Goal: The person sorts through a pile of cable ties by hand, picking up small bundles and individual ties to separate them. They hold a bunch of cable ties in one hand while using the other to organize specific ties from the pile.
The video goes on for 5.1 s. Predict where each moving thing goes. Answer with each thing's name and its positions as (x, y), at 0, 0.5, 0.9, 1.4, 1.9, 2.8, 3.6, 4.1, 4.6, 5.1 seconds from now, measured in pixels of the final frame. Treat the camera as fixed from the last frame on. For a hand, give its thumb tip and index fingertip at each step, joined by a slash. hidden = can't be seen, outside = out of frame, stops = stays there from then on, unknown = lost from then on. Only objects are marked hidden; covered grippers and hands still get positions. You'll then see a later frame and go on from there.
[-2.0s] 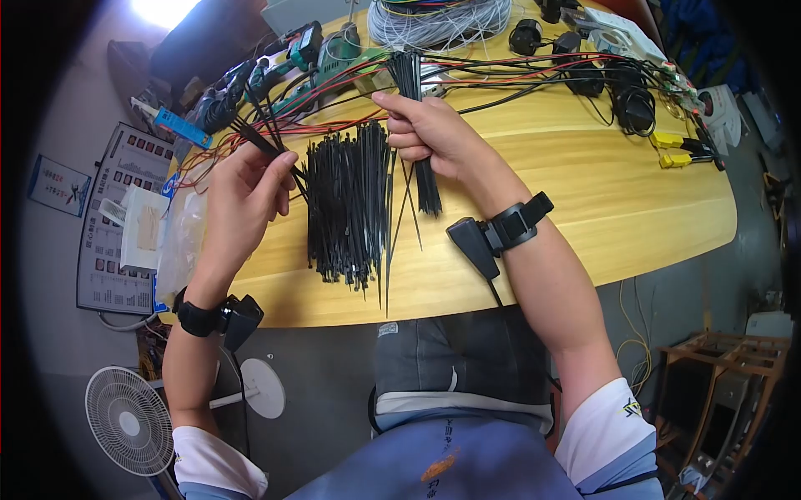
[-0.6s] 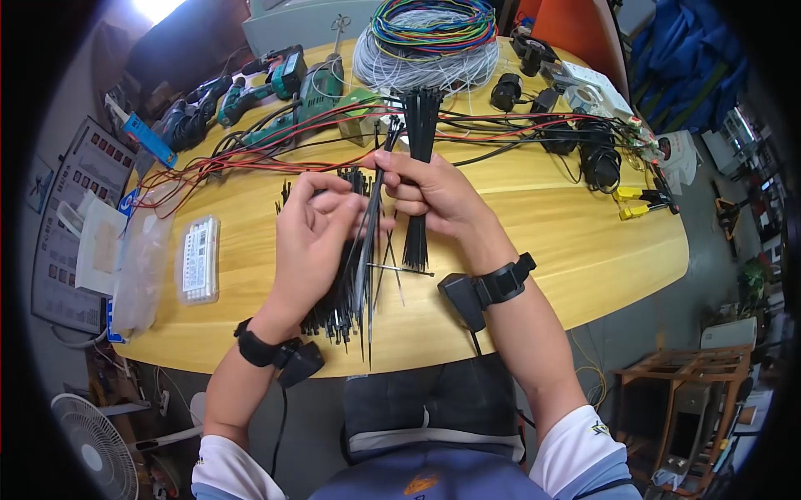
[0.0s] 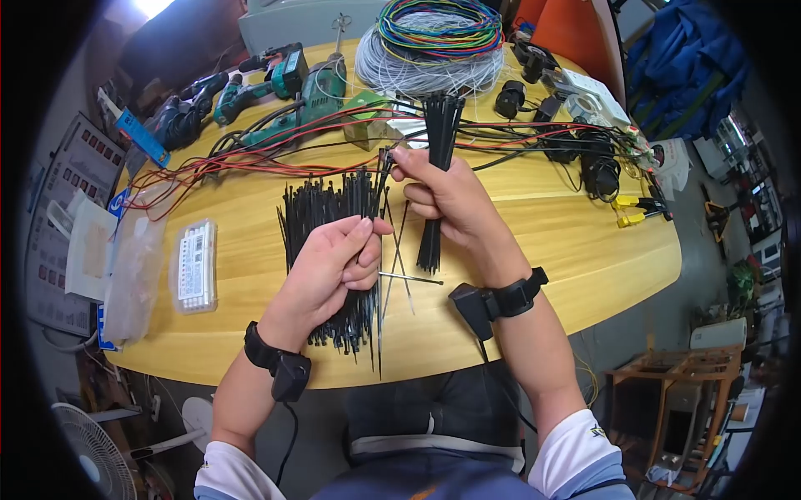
thick bundle of black cable ties: (437, 182) (428, 183) (415, 190) (426, 180) (429, 178) (432, 178) (427, 181) (422, 185) (414, 189) (413, 190)
small bunch of black cable ties: (372, 220) (370, 223) (358, 215) (367, 215) (369, 211) (371, 220) (370, 220) (369, 223) (367, 233) (367, 236)
right hand: (398, 153)/(402, 173) (399, 149)/(391, 164) (374, 182)/(381, 187) (383, 172)/(389, 181) (388, 166)/(394, 171) (392, 164)/(413, 181) (383, 174)/(404, 189) (379, 178)/(397, 193) (371, 192)/(383, 205) (367, 197)/(379, 209)

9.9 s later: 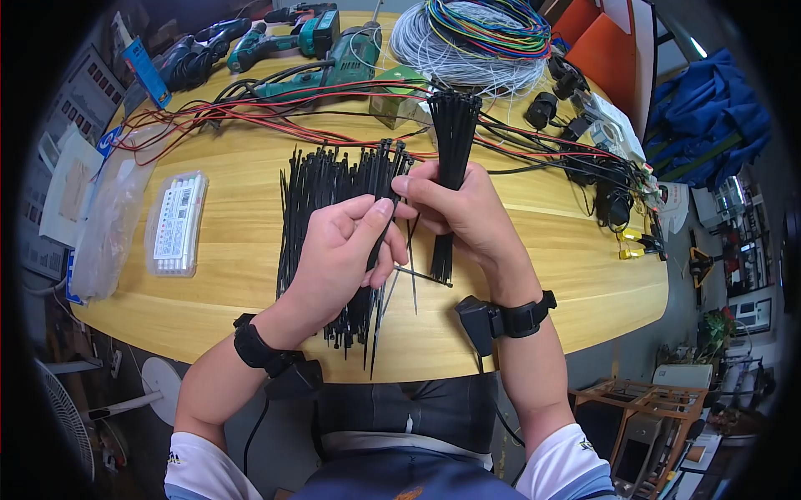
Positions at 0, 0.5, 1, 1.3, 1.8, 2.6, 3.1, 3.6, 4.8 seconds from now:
thick bundle of black cable ties: (448, 185) (453, 183) (455, 181) (457, 180) (455, 181) (447, 184) (463, 183) (437, 189) (487, 183)
small bunch of black cable ties: (383, 221) (385, 221) (385, 221) (386, 225) (386, 227) (394, 223) (400, 179) (417, 195) hidden
left hand: (385, 203)/(410, 217) (387, 204)/(413, 217) (387, 204)/(414, 217) (385, 204)/(416, 217) (388, 205)/(417, 215) (398, 206)/(429, 228) (393, 202)/(400, 243) (406, 217)/(416, 256) (424, 261)/(417, 272)
right hand: (399, 183)/(408, 190) (405, 177)/(416, 188) (404, 176)/(410, 188) (405, 176)/(414, 186) (403, 173)/(422, 193) (402, 170)/(388, 188) (443, 132)/(417, 164) (407, 152)/(385, 193) (513, 121)/(500, 164)

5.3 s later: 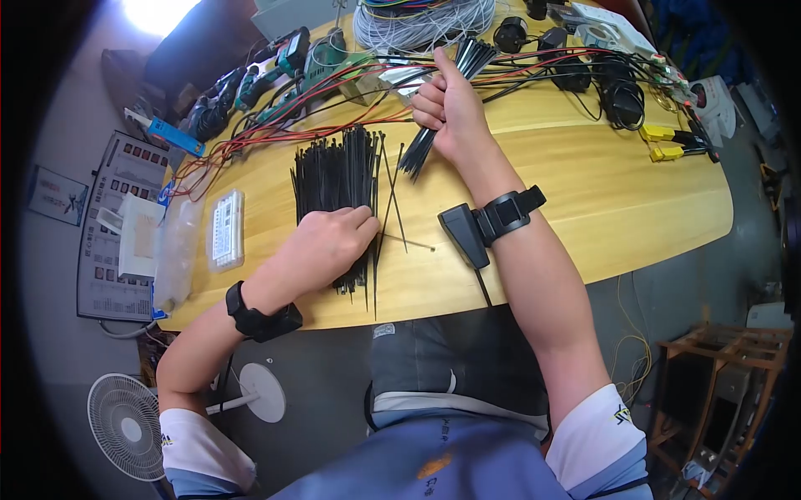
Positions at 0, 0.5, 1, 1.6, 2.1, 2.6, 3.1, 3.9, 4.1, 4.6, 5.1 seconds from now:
thick bundle of black cable ties: (442, 106) (442, 107) (442, 106) (428, 112) (395, 146) (389, 140) (391, 129) (393, 123) (396, 121) (383, 126) (379, 127)
small bunch of black cable ties: hidden hidden (346, 167) (323, 166) (315, 152) (340, 153) (351, 145) (341, 160) (342, 159) (330, 156) (333, 155)
left hand: (369, 239)/(362, 233) (353, 172)/(328, 180) (353, 173)/(332, 181) (329, 166)/(313, 183) (321, 148)/(302, 170) (345, 154)/(342, 170) (356, 143)/(360, 172) (334, 159)/(354, 172) (335, 157)/(359, 163) (329, 153)/(351, 158) (331, 153)/(354, 154)
right hand: (439, 50)/(442, 82) (441, 52)/(446, 83) (437, 50)/(444, 83) (405, 65)/(426, 88) (349, 126)/(352, 138) (344, 129)/(352, 142) (346, 123)/(357, 136) (365, 88)/(358, 101) (368, 91)/(365, 101) (351, 104)/(363, 119) (342, 127)/(349, 131)

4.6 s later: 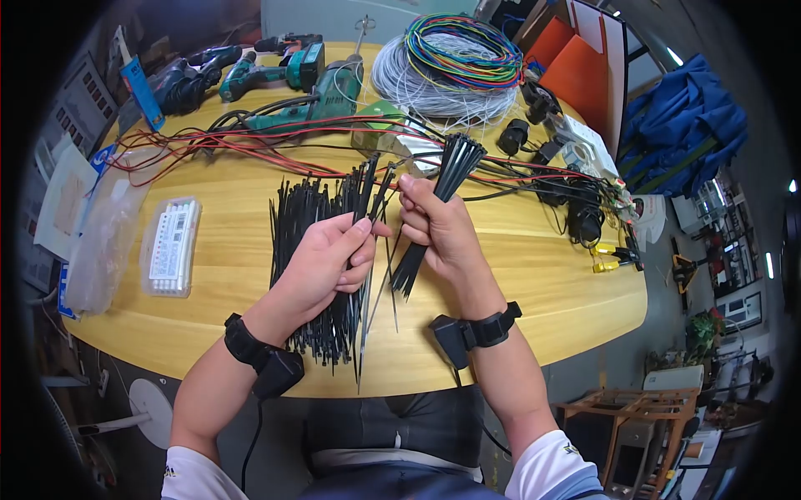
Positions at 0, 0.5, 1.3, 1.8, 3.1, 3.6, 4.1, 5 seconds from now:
right hand: (407, 177)/(412, 197) (387, 197)/(392, 204) (395, 187)/(397, 200) (379, 202)/(388, 217) (400, 185)/(410, 204) (397, 184)/(405, 206) (395, 186)/(402, 208) (388, 189)/(402, 211)

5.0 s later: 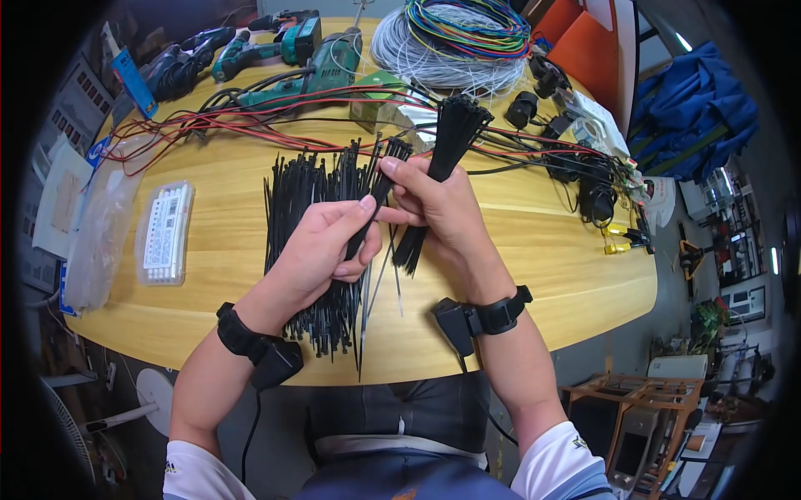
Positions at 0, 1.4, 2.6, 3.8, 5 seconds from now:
small bunch of black cable ties: (372, 204) (368, 210) (381, 183) hidden hidden
left hand: (366, 197)/(401, 217) (364, 192)/(402, 225) (366, 197)/(370, 239) (355, 256)/(351, 280) (285, 219)/(278, 235)
right hand: (386, 160)/(403, 184) (377, 174)/(393, 198) (424, 136)/(376, 163) (448, 134)/(436, 180) (434, 134)/(446, 175)

